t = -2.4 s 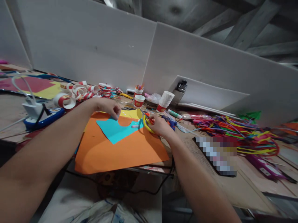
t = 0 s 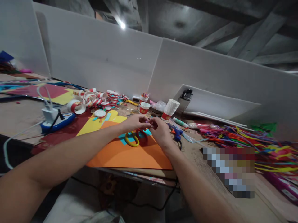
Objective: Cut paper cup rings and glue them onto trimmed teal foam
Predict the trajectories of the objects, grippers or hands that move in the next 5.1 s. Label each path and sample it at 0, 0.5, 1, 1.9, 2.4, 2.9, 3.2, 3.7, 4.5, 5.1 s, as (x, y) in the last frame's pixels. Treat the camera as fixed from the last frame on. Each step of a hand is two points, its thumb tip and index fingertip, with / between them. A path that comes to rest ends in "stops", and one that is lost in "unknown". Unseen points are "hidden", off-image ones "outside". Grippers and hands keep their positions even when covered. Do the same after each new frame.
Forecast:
red pen: hidden (159, 134) (161, 127) (162, 118) (161, 129) hidden hidden hidden hidden hidden
pale grey pen: (149, 123) (154, 130) (154, 130) (154, 130) (154, 130) (153, 128) (156, 120) (150, 121) stops
left hand: (152, 125)/(148, 124) (147, 120)/(144, 120) (138, 107)/(136, 106) (146, 116)/(144, 115) (145, 117)/(143, 116) (146, 119)/(144, 118) (143, 116)/(142, 115) (142, 113)/(141, 112) (145, 116)/(143, 116) (145, 116)/(143, 115)
right hand: (149, 126)/(148, 124) (160, 125)/(160, 127) (159, 129)/(161, 130) (157, 118)/(155, 120) (160, 132)/(160, 128) (154, 131)/(153, 129) (157, 127)/(155, 127) (155, 126)/(151, 127) stops

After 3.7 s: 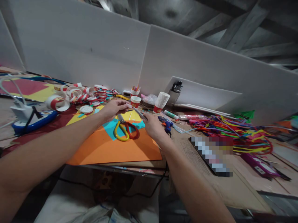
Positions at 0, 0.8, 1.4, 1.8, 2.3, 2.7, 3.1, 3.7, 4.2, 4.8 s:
pale grey pen: (139, 113) (137, 114) (137, 113) (153, 111) (172, 112) hidden hidden hidden hidden hidden
left hand: (131, 106)/(131, 105) (133, 109)/(132, 110) (134, 109)/(132, 109) (132, 105)/(130, 108) (129, 114)/(129, 115) (127, 112)/(126, 114) (126, 110)/(126, 112) (117, 101)/(117, 104) (122, 100)/(116, 108) (124, 103)/(118, 112)
right hand: (145, 119)/(141, 120) (144, 119)/(141, 122) (143, 119)/(139, 121) (156, 118)/(154, 118) (174, 118)/(174, 116) (177, 125)/(179, 124) (178, 123)/(179, 123) (175, 115)/(177, 112) (149, 115)/(146, 112) (128, 126)/(127, 124)

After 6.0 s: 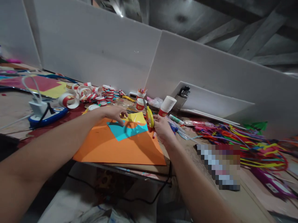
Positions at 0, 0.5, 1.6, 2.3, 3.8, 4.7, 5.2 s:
yellow and red scissors: (149, 116) (145, 120) (135, 129) (140, 122) (140, 130) (143, 131) (143, 131)
left hand: (125, 124)/(126, 119) (126, 117)/(128, 116) (122, 121)/(119, 118) (122, 125)/(124, 119) (128, 118)/(127, 118) (131, 113)/(131, 115) (131, 114)/(131, 116)
right hand: (147, 119)/(147, 117) (146, 124)/(145, 116) (138, 133)/(139, 131) (142, 127)/(142, 120) (144, 124)/(144, 123) (171, 100)/(170, 101) (171, 101)/(170, 101)

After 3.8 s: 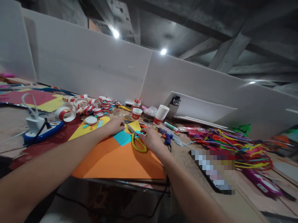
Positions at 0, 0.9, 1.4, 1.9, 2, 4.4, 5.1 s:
red and white paper cup: (162, 112) (159, 112) (160, 111) (162, 106) (165, 103) (160, 101) (132, 116)
left hand: (124, 127)/(123, 128) (127, 123)/(127, 125) (127, 123)/(127, 125) (127, 123)/(127, 125) (127, 123)/(127, 125) (132, 113)/(132, 114) (128, 108)/(134, 111)
right hand: (140, 133)/(140, 132) (164, 109)/(163, 110) (164, 109)/(163, 110) (166, 106)/(166, 106) (169, 102)/(168, 102) (157, 102)/(166, 94) (131, 123)/(141, 105)

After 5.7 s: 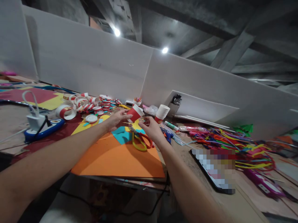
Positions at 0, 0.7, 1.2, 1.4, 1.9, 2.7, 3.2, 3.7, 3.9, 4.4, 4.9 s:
yellow and red scissors: (140, 139) (138, 134) (149, 121) (154, 125) (154, 126) (153, 129) (151, 128) (155, 126) (157, 126) (158, 124) (145, 132)
red and white paper cup: (135, 113) (115, 100) (117, 100) (118, 101) (125, 103) (120, 101) (124, 101) (135, 111) (140, 115) (139, 112) (130, 105)
left hand: (133, 116)/(134, 113) (112, 96)/(112, 101) (111, 97)/(115, 103) (112, 98)/(115, 103) (125, 106)/(121, 106) (111, 98)/(121, 105) (122, 103)/(122, 103) (131, 112)/(131, 106) (136, 120)/(134, 109) (134, 113)/(134, 112) (131, 113)/(126, 102)
right hand: (139, 123)/(142, 120) (139, 140)/(141, 133) (140, 126)/(148, 113) (145, 121)/(149, 116) unknown

